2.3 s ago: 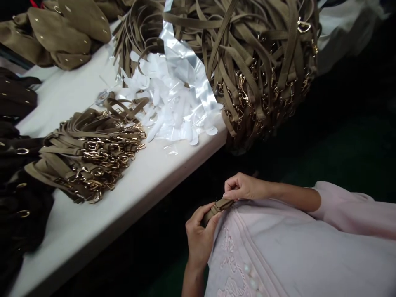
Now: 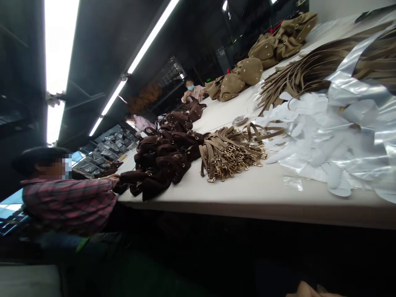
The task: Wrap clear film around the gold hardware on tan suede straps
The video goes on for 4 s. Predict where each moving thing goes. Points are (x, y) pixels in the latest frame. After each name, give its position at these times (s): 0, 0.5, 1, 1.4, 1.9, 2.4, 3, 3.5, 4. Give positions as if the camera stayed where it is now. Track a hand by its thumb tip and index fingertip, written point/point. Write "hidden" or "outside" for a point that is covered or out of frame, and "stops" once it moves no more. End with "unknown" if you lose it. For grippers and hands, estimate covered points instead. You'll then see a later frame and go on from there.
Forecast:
tan suede strap with gold clasps: hidden outside outside outside outside outside outside (335, 277) (349, 285)

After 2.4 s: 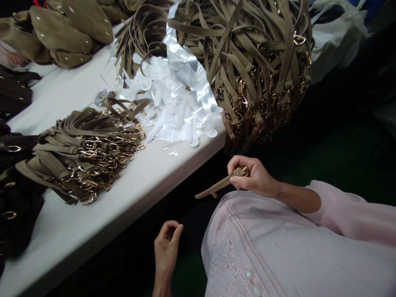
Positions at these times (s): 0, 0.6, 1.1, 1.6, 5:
tan suede strap with gold clasps: (224, 181) (217, 200) (209, 196) (213, 196) (138, 139)
left hand: (182, 222)/(179, 224) (206, 214)/(206, 213) (186, 214)/(192, 214) (201, 204)/(206, 204) (135, 174)/(94, 132)
right hand: (227, 182)/(229, 178) (235, 188)/(231, 188) (229, 187)/(233, 193) (218, 188)/(227, 193) unknown

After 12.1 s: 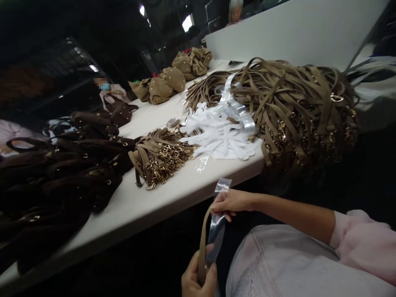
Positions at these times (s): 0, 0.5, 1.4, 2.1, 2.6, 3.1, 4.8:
tan suede strap with gold clasps: (204, 239) (193, 238) (225, 225) (222, 213) (220, 193) (252, 213) (270, 228)
long clear plastic film sleeve: (217, 221) (227, 234) (231, 222) (230, 221) (255, 200) (264, 175) (251, 224)
left hand: (215, 261)/(210, 248) (199, 247)/(195, 240) (228, 218)/(225, 218) (225, 225)/(218, 223) (214, 209)/(202, 204) (240, 234)/(238, 228) (195, 242)/(197, 241)
right hand: (210, 209)/(215, 216) (226, 199)/(229, 204) (230, 229)/(223, 221) (229, 218)/(229, 221) (263, 196)/(260, 204) (265, 181)/(260, 183) unknown

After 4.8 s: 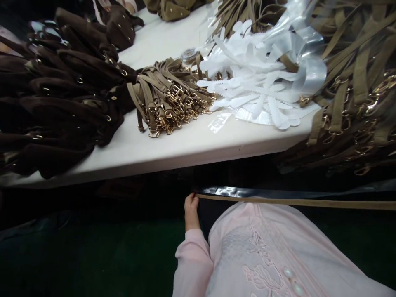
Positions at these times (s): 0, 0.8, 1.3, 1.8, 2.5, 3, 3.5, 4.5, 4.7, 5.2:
tan suede strap with gold clasps: (266, 200) (201, 230) (238, 182) (239, 181) (241, 187) (239, 188) (236, 183) (241, 180) (241, 175) (247, 177)
long clear plastic film sleeve: (247, 192) (254, 179) (262, 161) (255, 170) (262, 156) (256, 159) (255, 160) (249, 163) (247, 159) (255, 158)
left hand: (191, 192)/(193, 191) (142, 209)/(143, 199) (239, 208)/(246, 204) (239, 195)/(234, 180) (242, 195)/(236, 185) (240, 198)/(234, 186) (234, 193)/(231, 181) (239, 182)/(239, 189) (242, 178)/(242, 191) (246, 183)/(244, 185)

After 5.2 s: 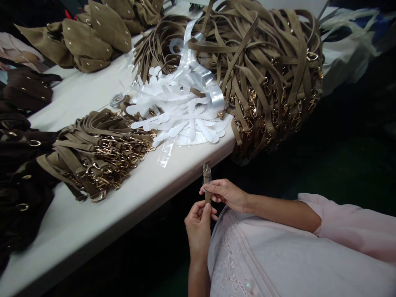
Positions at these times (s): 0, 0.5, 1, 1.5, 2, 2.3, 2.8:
long clear plastic film sleeve: (207, 176) (207, 178) (212, 177) (205, 188) (208, 181) stops
left hand: (209, 203)/(211, 204) (206, 197)/(211, 200) (209, 212)/(211, 207) (207, 203)/(210, 212) (205, 211)/(207, 215) (206, 201)/(207, 210) (204, 210)/(203, 206)
right hand: (205, 186)/(202, 192) (205, 188)/(205, 197) (209, 175)/(206, 179) (201, 200)/(203, 206) (205, 186)/(202, 188) (202, 192)/(202, 196) (204, 189)/(201, 191)

